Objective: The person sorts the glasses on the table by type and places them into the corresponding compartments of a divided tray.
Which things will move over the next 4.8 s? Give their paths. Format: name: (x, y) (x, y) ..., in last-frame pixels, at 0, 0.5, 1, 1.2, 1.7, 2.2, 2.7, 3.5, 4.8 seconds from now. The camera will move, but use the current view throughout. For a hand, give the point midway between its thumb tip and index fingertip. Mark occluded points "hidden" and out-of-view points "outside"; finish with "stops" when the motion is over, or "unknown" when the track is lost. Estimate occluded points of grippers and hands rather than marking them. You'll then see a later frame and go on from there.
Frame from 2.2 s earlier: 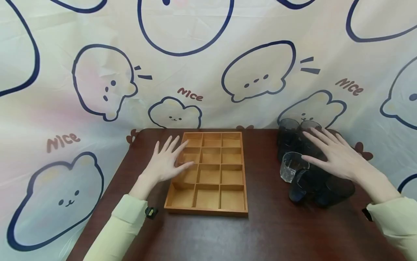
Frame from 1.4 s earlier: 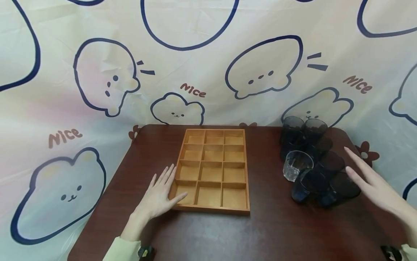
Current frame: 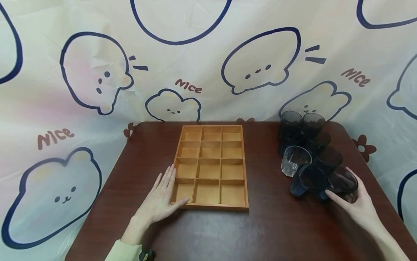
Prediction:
dark smoky glass tumbler: (339, 184) (340, 185) (340, 184) (341, 185) (358, 178) (359, 159) (322, 147) (277, 144) (239, 127)
right hand: (336, 179) (329, 182) (333, 181) (338, 181) (357, 173) (357, 154) (322, 141) (276, 136) (240, 121)

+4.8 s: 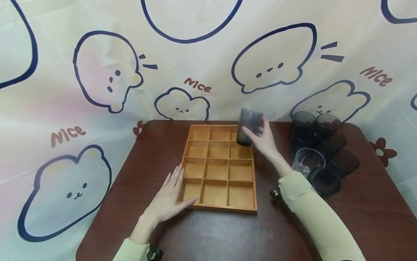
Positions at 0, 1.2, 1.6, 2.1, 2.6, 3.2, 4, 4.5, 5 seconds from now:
dark smoky glass tumbler: (249, 127) (243, 124) (240, 126) (238, 127) (240, 127) stops
right hand: (249, 121) (241, 121) (237, 124) (235, 127) (237, 127) (239, 127) (247, 137) (254, 154) (289, 170)

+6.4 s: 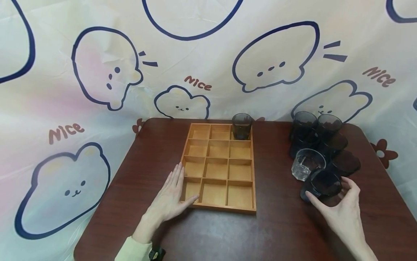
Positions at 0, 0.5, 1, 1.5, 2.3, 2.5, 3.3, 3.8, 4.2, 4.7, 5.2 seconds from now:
dark smoky glass tumbler: (321, 185) (321, 186) (321, 186) (321, 187) (316, 189) (313, 189) (285, 172) (275, 155) (266, 148) (255, 142) (246, 140)
right hand: (324, 186) (315, 183) (314, 181) (310, 184) (306, 185) (302, 185) (275, 168) (271, 148) (263, 140) (251, 135) (242, 135)

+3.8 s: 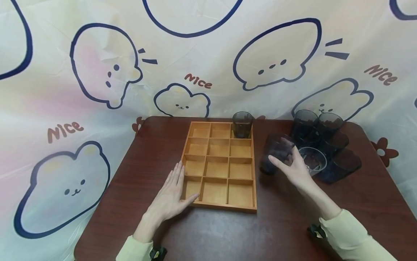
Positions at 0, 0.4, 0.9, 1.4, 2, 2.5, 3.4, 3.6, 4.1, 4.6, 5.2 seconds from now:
dark smoky glass tumbler: (276, 154) (267, 147) (256, 140) (247, 139) (242, 140) stops
right hand: (271, 147) (264, 139) (252, 133) (243, 134) (237, 140) (236, 142) (237, 143) (237, 142) (243, 141) (266, 145) (310, 156)

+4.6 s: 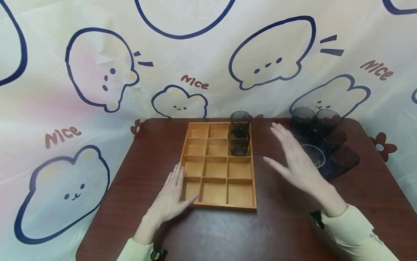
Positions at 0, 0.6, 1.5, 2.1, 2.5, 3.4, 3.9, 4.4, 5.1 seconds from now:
dark smoky glass tumbler: (341, 162) (341, 162) (341, 162) (341, 162) (339, 162) (342, 165) (348, 161) (343, 160) (307, 160)
right hand: (263, 144) (307, 153) (346, 153) (340, 155) (332, 157) (338, 157) (345, 154) (340, 149) (303, 150)

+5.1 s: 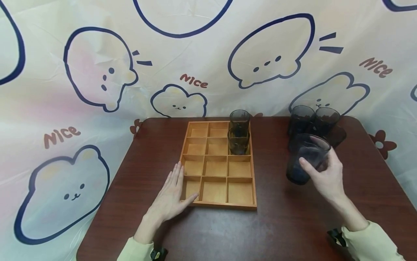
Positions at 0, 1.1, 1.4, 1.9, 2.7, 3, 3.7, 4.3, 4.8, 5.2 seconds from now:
dark smoky glass tumbler: (307, 158) (255, 153) (249, 153) (242, 157) (240, 159) stops
right hand: (302, 148) (245, 146) (240, 147) (234, 154) (232, 160) (232, 160) (237, 157) (276, 147) (305, 138) (330, 131)

